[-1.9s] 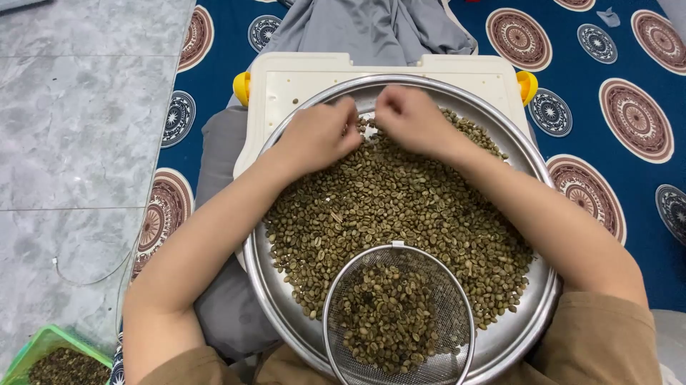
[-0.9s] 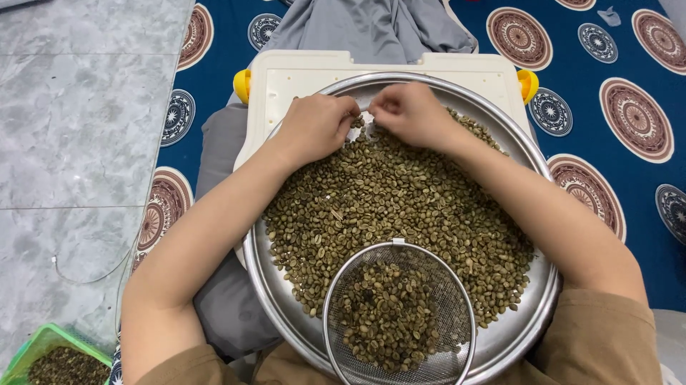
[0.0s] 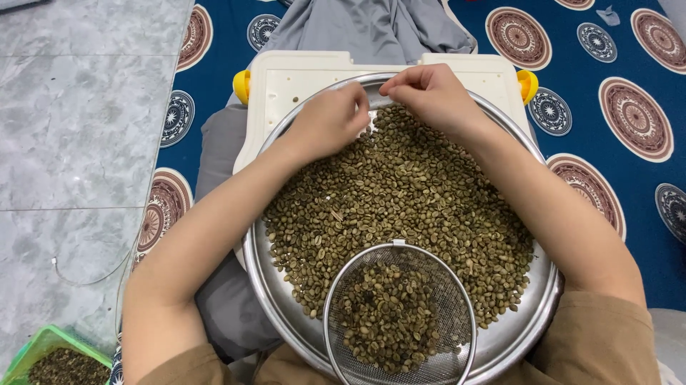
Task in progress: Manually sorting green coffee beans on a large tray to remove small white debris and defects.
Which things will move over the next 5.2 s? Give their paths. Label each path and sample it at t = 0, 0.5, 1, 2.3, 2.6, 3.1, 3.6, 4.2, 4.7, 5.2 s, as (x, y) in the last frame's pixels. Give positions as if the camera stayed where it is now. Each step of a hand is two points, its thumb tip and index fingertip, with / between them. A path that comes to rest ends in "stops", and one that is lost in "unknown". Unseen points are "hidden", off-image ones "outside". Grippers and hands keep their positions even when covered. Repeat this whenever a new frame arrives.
left hand: (362, 112)/(360, 109) (331, 100)/(338, 105) (315, 127)/(319, 131) (293, 100)/(295, 97) (306, 120)/(316, 119) (317, 123)/(309, 120) (305, 117)/(318, 125) (326, 136)/(317, 138) (306, 101)/(314, 112) (309, 115)/(317, 115)
right hand: (391, 94)/(383, 95) (368, 122)/(360, 119) (360, 116)/(354, 115) (340, 117)/(331, 119) (333, 124)/(333, 128) (347, 93)/(345, 102) (342, 120)/(341, 124) (372, 98)/(364, 97) (346, 129)/(341, 133) (340, 124)/(350, 127)

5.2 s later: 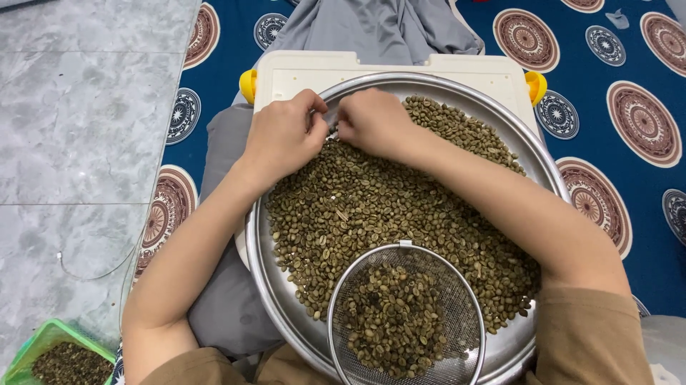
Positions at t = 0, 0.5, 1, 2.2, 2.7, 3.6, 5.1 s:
left hand: (312, 115)/(320, 114) (331, 137)/(321, 135) (326, 131)/(324, 134) (319, 114)/(333, 123) (329, 129)/(339, 130) (342, 117)/(344, 118) (324, 102)/(329, 109)
right hand: (343, 123)/(353, 126) (371, 93)/(361, 96) (352, 130)/(349, 133) (362, 119)/(360, 119) (367, 125)/(367, 129) (386, 99)/(374, 102) (382, 80)/(369, 90)

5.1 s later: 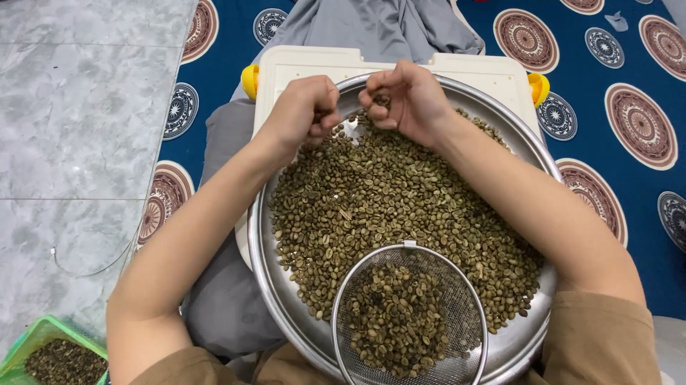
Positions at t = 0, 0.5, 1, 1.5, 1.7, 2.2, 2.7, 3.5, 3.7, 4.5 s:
small handful of green coffee beans: (382, 101) hidden hidden hidden (433, 93) (462, 102) hidden hidden hidden hidden
left hand: (326, 100)/(330, 107) (339, 122)/(346, 120) (346, 116)/(339, 126) (350, 94)/(353, 105) (345, 93)/(348, 103) (382, 110)/(389, 108) (379, 109)/(382, 106) (376, 112)/(379, 111) stops
right hand: (384, 79)/(371, 88) (372, 119)/(369, 120) (363, 120)/(366, 121) (391, 88)/(397, 97) (431, 83)/(422, 77) (457, 89)/(435, 74) (425, 110)/(420, 104) (429, 106)/(421, 102) (421, 115)/(415, 112) (446, 72)/(439, 85)

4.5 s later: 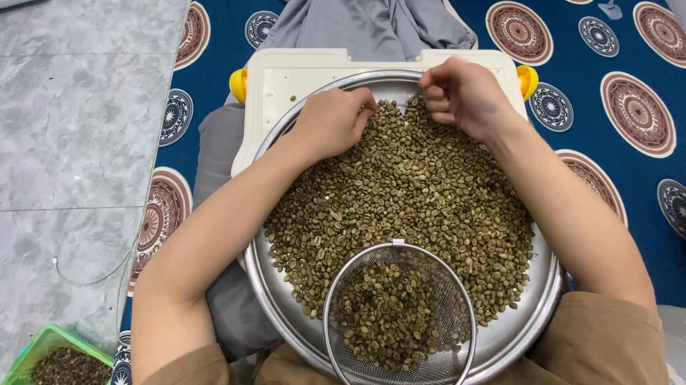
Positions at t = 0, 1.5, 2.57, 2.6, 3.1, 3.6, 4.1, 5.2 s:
left hand: (363, 113)/(368, 111) (365, 132)/(368, 131) (362, 126)/(362, 120) (361, 125)/(360, 118) (352, 67)/(337, 105) (383, 132)/(375, 127) (372, 125)/(369, 127) (357, 125)/(362, 126)
right hand: (434, 72)/(427, 85) (420, 117)/(413, 110) (416, 139)/(408, 134) (416, 138)/(409, 133) (414, 141)/(415, 138) (434, 86)/(424, 92) (411, 105)/(405, 112) (413, 93)/(411, 99)

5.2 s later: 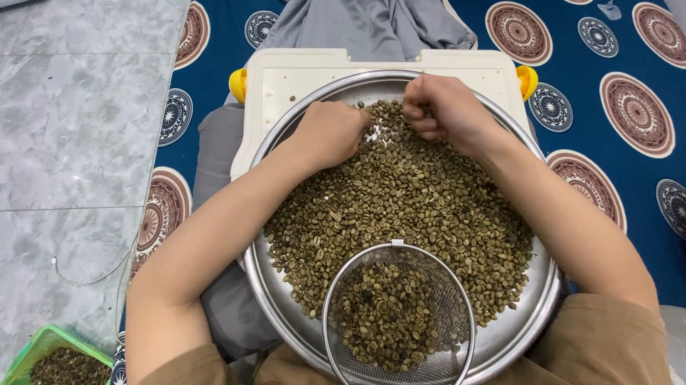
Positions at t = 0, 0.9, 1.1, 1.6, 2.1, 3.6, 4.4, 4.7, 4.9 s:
left hand: (357, 125)/(361, 125) (362, 125)/(367, 125) (364, 129)/(369, 128) (359, 102)/(358, 123) (372, 130)/(376, 129) (360, 122)/(371, 138) (342, 161)/(343, 162) (348, 169)/(351, 166) (352, 167)/(357, 166)
right hand: (413, 93)/(410, 99) (391, 135)/(387, 132) (395, 115)/(393, 119) (391, 128)/(381, 124) (414, 97)/(398, 101) (406, 110)/(414, 96) (405, 162)/(393, 159) (385, 164)/(380, 163) (387, 163)/(383, 162)

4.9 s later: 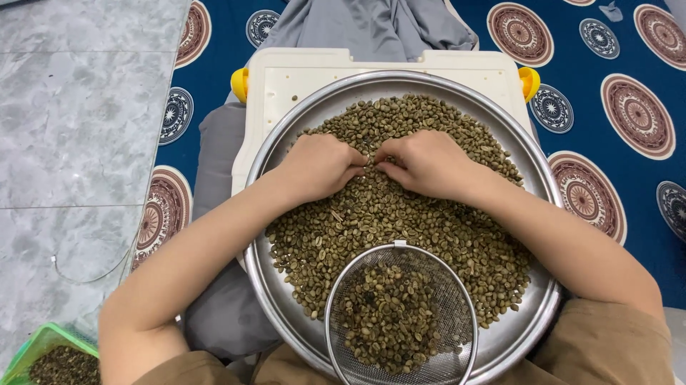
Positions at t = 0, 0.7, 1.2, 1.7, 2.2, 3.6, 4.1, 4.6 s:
left hand: (353, 166)/(358, 166) (347, 131)/(345, 139) (356, 161)/(356, 184) (353, 171)/(353, 170) (333, 148)/(334, 157) (338, 161)/(338, 177) (341, 163)/(342, 163) (343, 142)/(348, 147)
right hand: (389, 163)/(384, 161) (375, 171)/(366, 169) (405, 120)/(392, 128) (379, 179)/(372, 174) (402, 134)/(388, 138) (384, 169)/(374, 163) (396, 131)/(394, 143) (370, 160)/(360, 158)

